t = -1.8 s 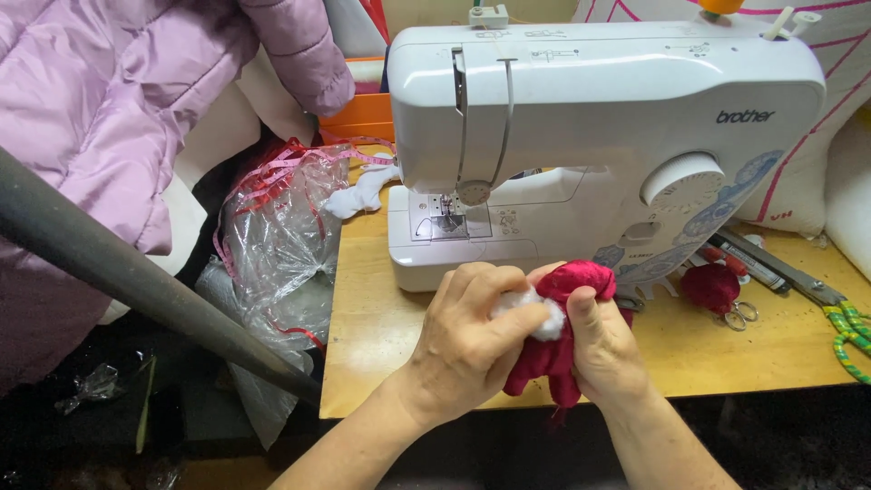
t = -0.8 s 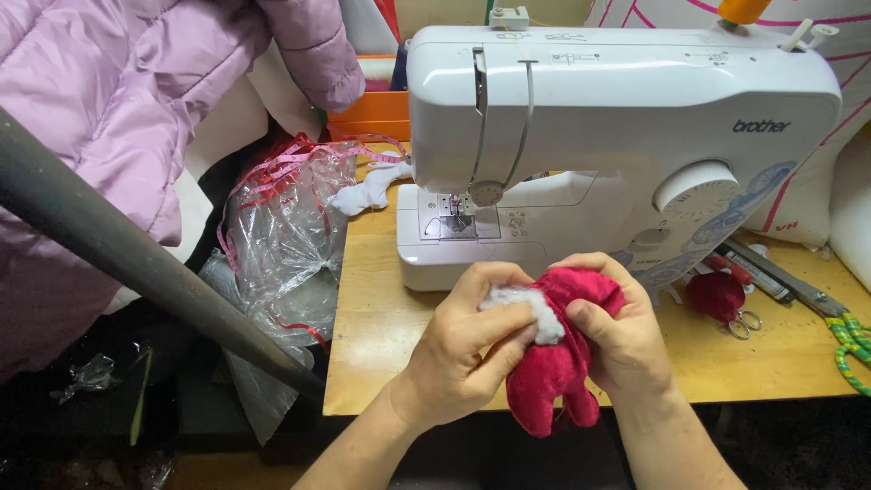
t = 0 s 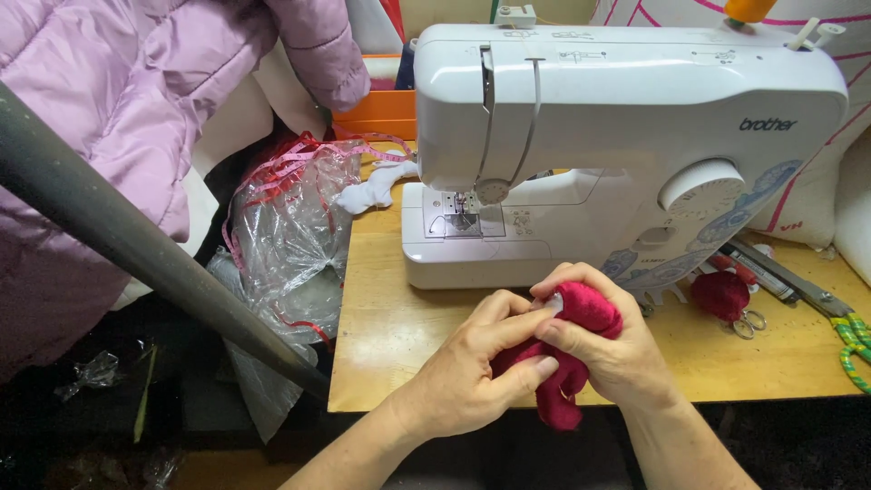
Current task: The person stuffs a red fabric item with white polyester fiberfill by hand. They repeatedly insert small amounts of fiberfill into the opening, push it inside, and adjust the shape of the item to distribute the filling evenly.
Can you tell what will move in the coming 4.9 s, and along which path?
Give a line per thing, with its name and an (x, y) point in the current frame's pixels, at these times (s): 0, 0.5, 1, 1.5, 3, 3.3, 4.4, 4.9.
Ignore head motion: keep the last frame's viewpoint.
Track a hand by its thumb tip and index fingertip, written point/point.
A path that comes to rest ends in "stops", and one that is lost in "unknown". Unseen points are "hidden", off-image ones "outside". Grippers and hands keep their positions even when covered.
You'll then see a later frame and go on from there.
red velvet fabric toy: (563, 348) (528, 315) (533, 341) (506, 318) (540, 318) (543, 331) (535, 313) (540, 331)
white fiberfill tuft: (554, 304) (540, 304) (549, 324) (523, 325) hidden (566, 331) (563, 315) (568, 305)
left hand: (549, 363)/(564, 313) (530, 334)/(539, 329) (531, 332)/(493, 279) (517, 293)/(518, 274) (558, 305)/(559, 297) (546, 306)/(556, 316) (560, 291)/(560, 290) (541, 308)/(537, 266)
right hand: (539, 323)/(539, 295) (561, 305)/(572, 289) (548, 320)/(567, 297) (545, 354)/(523, 326) (537, 358)/(518, 283) (551, 340)/(516, 323) (536, 337)/(513, 296) (543, 347)/(524, 318)

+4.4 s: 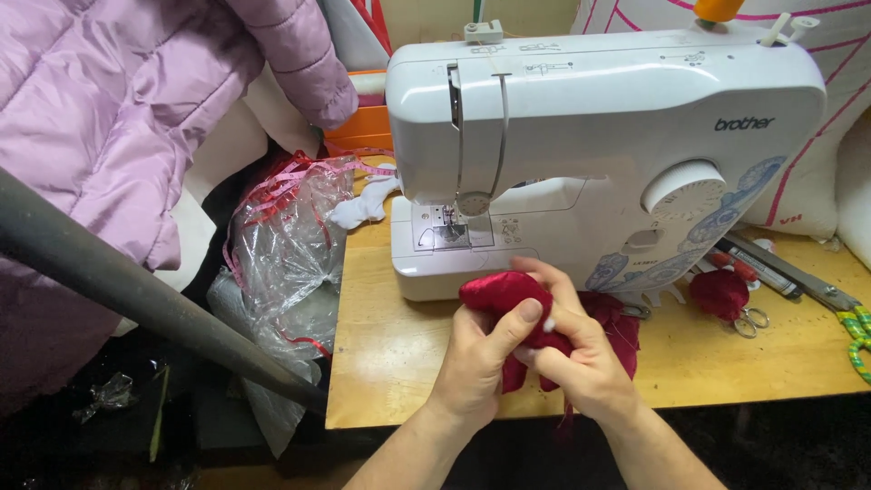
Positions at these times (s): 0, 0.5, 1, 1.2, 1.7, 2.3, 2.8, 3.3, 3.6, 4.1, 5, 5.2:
red velvet fabric toy: (517, 324) (522, 342) (534, 347) (533, 357) (548, 348) (555, 375) (553, 342) (561, 349) (551, 329) (549, 337) (535, 361) (527, 364)
white fiberfill tuft: (546, 325) (550, 315) (555, 321) (550, 326) (566, 325) (563, 316) (560, 308) (554, 331) hidden hidden hidden hidden
left hand: (538, 302)/(541, 300) (520, 320)/(515, 278) (519, 331)/(519, 291) (529, 335)/(525, 296) (536, 344)/(523, 302) (564, 367)/(546, 318) (536, 330)/(511, 293) (510, 365)/(546, 339) (523, 336)/(537, 309) (528, 351)/(529, 329) (532, 372)/(531, 352) (525, 395)/(530, 363)
right hand: (521, 348)/(496, 308) (526, 358)/(507, 330) (543, 373)/(553, 334) (539, 375)/(517, 338) (560, 352)/(565, 325) (552, 333)/(541, 327) (578, 356)/(555, 302) (580, 338)/(567, 315) (584, 340)/(558, 293) (580, 328)/(560, 304) (560, 321)/(548, 302) (549, 322)/(540, 307)

